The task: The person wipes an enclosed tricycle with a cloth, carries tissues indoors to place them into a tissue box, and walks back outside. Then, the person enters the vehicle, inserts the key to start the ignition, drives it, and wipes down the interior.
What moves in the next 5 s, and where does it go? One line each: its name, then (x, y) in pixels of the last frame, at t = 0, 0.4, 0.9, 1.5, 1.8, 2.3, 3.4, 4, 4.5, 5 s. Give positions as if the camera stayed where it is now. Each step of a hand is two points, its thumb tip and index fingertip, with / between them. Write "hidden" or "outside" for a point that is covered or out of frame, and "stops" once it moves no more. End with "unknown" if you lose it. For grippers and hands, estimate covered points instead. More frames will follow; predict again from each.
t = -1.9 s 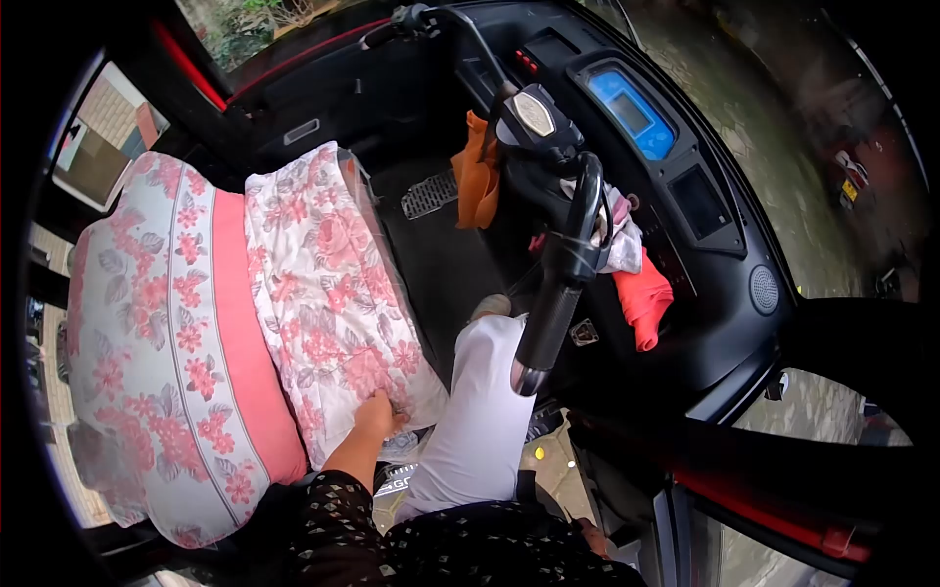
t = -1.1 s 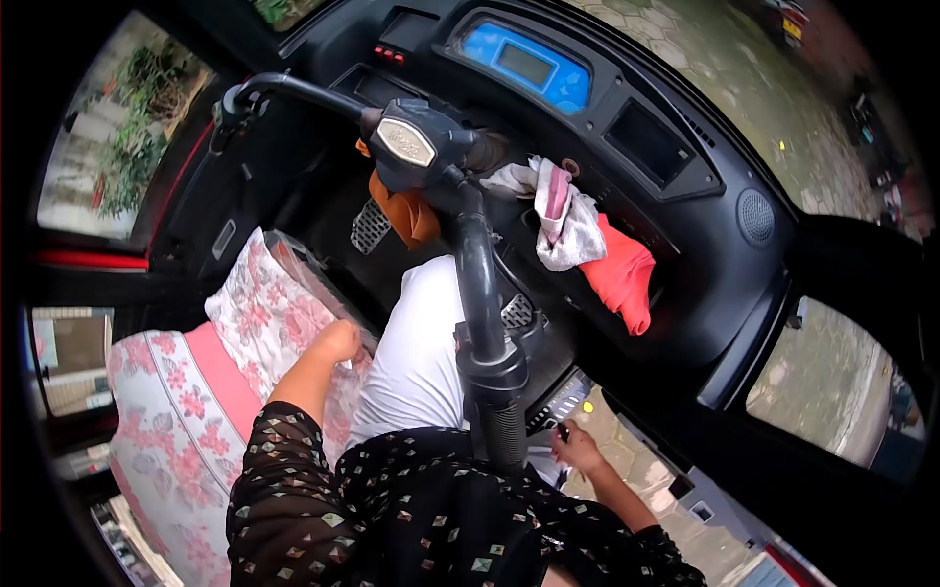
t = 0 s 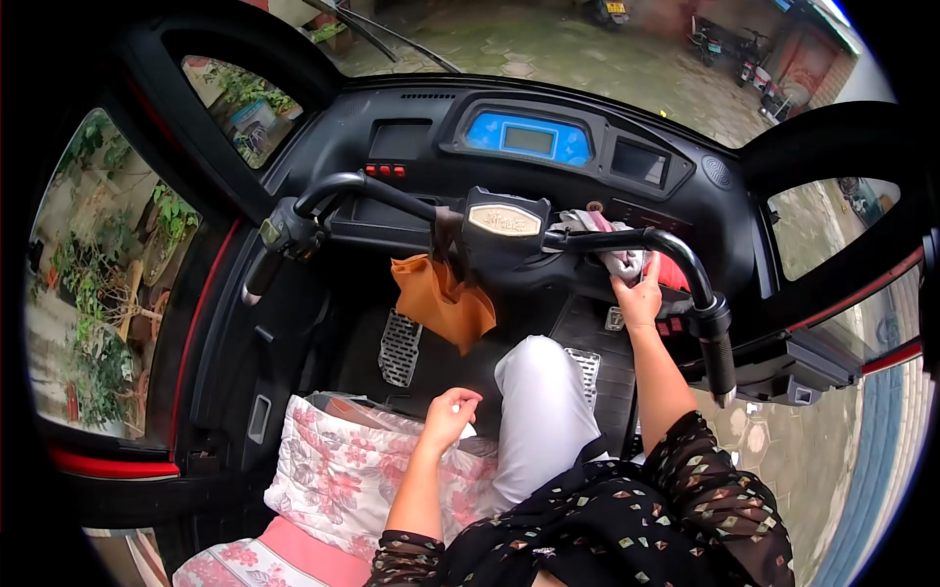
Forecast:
white and pink cloth: (617, 249) (590, 268) (425, 334) (385, 199) stops
bunch of keys: (647, 340) (620, 299) (526, 391) (580, 377) (588, 309) (627, 291) (598, 226) (595, 212) (592, 229) (592, 229)
crumpled white tissue: (466, 429) (503, 384) (439, 341) (375, 293) (338, 310) hidden (272, 276) hidden hidden (267, 296)
left hand: (476, 403)/(480, 400) (520, 336)/(526, 335) (419, 342)/(412, 318) (376, 242)/(377, 239) (322, 270)/(327, 272) (258, 193)/(269, 207) (243, 214)/(273, 246) stops
right hand: (614, 278)/(652, 251) (595, 293)/(600, 278) (516, 408)/(513, 371) (575, 386)/(567, 374) (583, 321)/(579, 296) (624, 275)/(622, 267) (589, 229)/(601, 231) (590, 214)/(601, 219) (612, 252)/(626, 232) (770, 405)/(777, 395)

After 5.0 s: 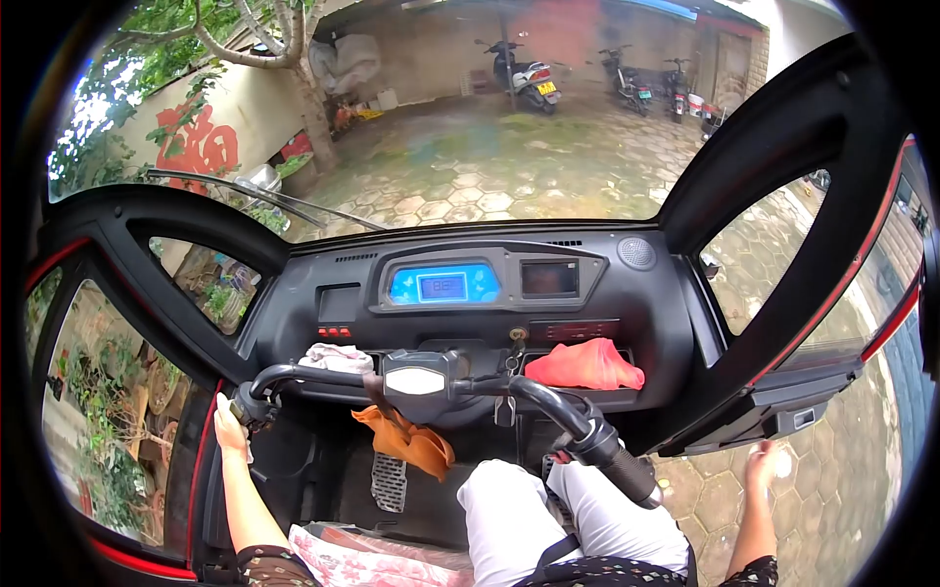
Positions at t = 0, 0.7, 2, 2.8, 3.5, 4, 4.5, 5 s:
right tricycle door: (793, 396) (796, 391) (790, 402) (761, 442) (743, 461) (757, 472) (756, 507) (775, 506)
right hand: (757, 454)/(763, 441) (770, 427)/(783, 411) (763, 454)/(782, 433) (754, 487)/(760, 472) (754, 499)/(761, 482) (728, 514)/(753, 503) (721, 541)/(741, 529) (726, 562)/(752, 550)

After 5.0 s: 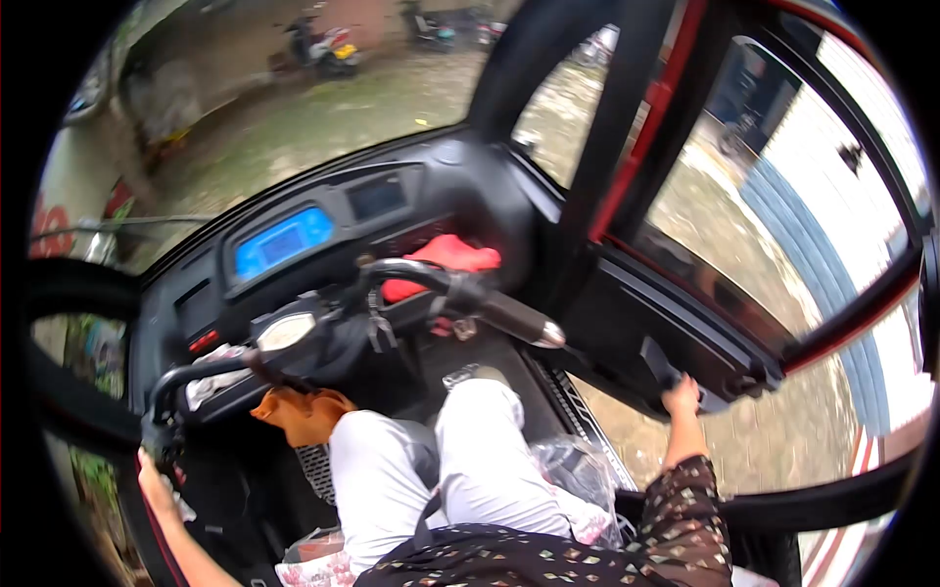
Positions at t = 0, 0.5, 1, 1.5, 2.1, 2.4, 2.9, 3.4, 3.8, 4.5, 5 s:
black handlebar: (288, 333) (262, 342) (269, 337) (293, 331) (293, 330) (289, 332) (252, 358) (258, 352) (257, 342) (259, 351) (259, 340)
right tricycle door: (683, 316) (684, 324) (686, 343) (680, 381) (663, 371) (672, 343) stops
crumpled white tissue: (184, 508) (185, 507) (186, 507) (187, 506) (187, 506) (187, 507) (186, 514) (186, 514) (186, 512) (205, 524) (214, 535)
left hand: (138, 451)/(161, 458) (134, 447)/(155, 458) (135, 445)/(155, 454) (140, 449)/(167, 463) (140, 449)/(168, 462) (141, 450)/(167, 461) (175, 468)/(164, 455) (179, 469)/(170, 461) (180, 467)/(171, 460) (192, 480)/(183, 474) (198, 488)/(191, 484)
right hand: (669, 392)/(687, 373) (684, 390)/(691, 381) (662, 419)/(673, 417) (619, 451)/(629, 459) (619, 451)/(629, 457) (601, 414)/(608, 412) (432, 335)/(462, 261) (477, 321)/(483, 304) (479, 312)/(490, 300) (474, 292)/(481, 278) (470, 272)/(477, 256)

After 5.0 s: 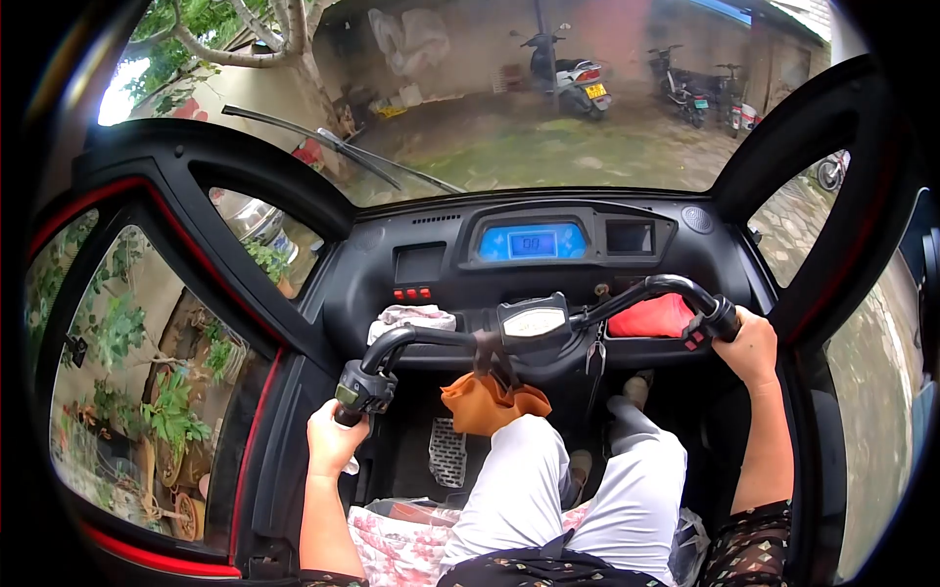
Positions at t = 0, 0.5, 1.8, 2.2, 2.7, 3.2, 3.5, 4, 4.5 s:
black handlebar: (535, 323) (529, 315) (529, 319) (529, 314) (534, 309) (525, 305) (525, 303) (533, 311) (533, 317)
left hand: (364, 419)/(355, 411) (363, 416)/(353, 409) (359, 405)/(345, 398) (358, 402)/(343, 397) (353, 392)/(337, 385) (350, 385)/(334, 377) stops
right hand: (720, 337)/(729, 325) (717, 328)/(727, 314) (718, 335)/(728, 322) (720, 331)/(729, 322) (720, 340)/(730, 331) (717, 344)/(728, 335) (716, 347)/(728, 336) (713, 364)/(728, 353) (707, 371)/(723, 359)

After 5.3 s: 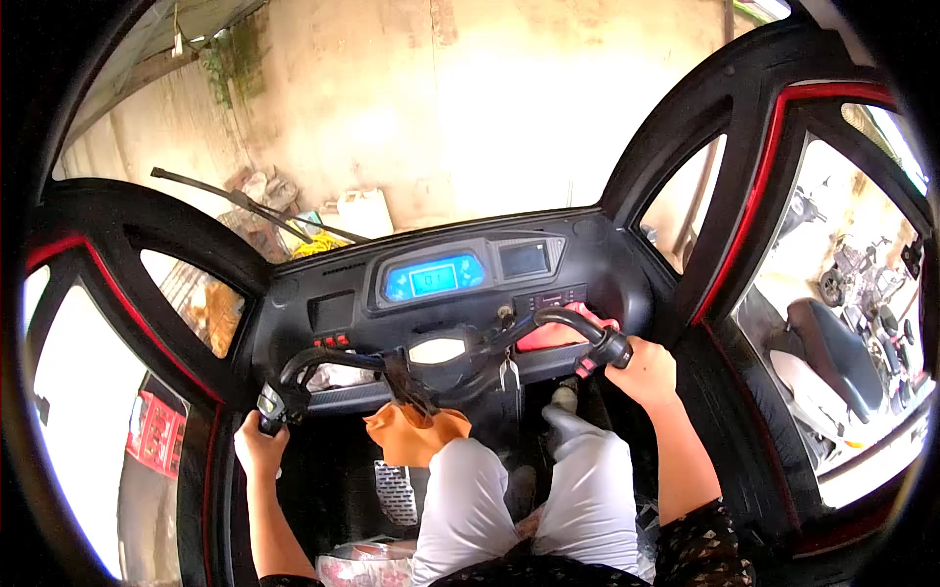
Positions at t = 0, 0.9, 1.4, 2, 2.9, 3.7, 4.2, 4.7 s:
crumpled white tissue: hidden hidden hidden hidden (277, 469) (273, 466) (265, 500) (337, 479)
left hand: (279, 427)/(265, 426) (281, 425)/(266, 424) (280, 427)/(262, 419) (280, 425)/(264, 415) (283, 423)/(263, 414) (281, 421)/(259, 408) (225, 469)/(228, 467) (325, 441)/(320, 432)
right hand: (616, 363)/(626, 354) (618, 379)/(626, 367) (617, 398)/(627, 387) (622, 400)/(630, 389) (620, 399)/(629, 387) (612, 395)/(628, 366) (547, 429)/(541, 418) (511, 331)/(518, 323)

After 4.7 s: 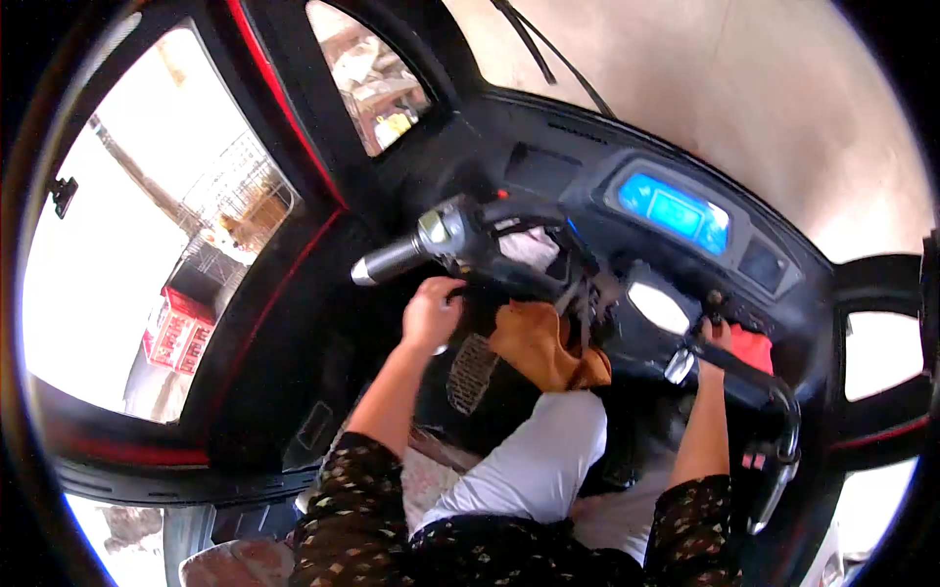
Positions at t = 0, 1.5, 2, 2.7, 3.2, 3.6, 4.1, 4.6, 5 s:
white and pink cloth: (529, 249) (484, 396) (533, 420) (543, 391) (541, 389) (527, 389) (509, 382) (509, 396) (472, 376)
bunch of keys: (711, 316) (689, 355) stops
left tricycle door: (264, 330) (264, 330) (264, 330) (251, 348) (256, 339) (267, 304) (268, 261) stops
crumpled white tissue: (439, 348) hidden (392, 438) (283, 457) (258, 435) (242, 383) (307, 402) hidden hidden
left hand: (457, 300)/(457, 286) (486, 394)/(480, 372) (385, 415)/(396, 414) (239, 432)/(261, 434) (221, 406)/(249, 417) (207, 368)/(219, 365) (306, 370)/(315, 364) (510, 459)/(501, 396) (457, 405)/(438, 362)
right hand: (706, 321)/(713, 318) (558, 440)/(586, 374) (562, 417)/(554, 386) (571, 406)/(577, 362) (577, 401)/(577, 364) (559, 403)/(557, 365) (543, 394)/(540, 363) (517, 457)/(546, 383) (669, 502)/(663, 490)

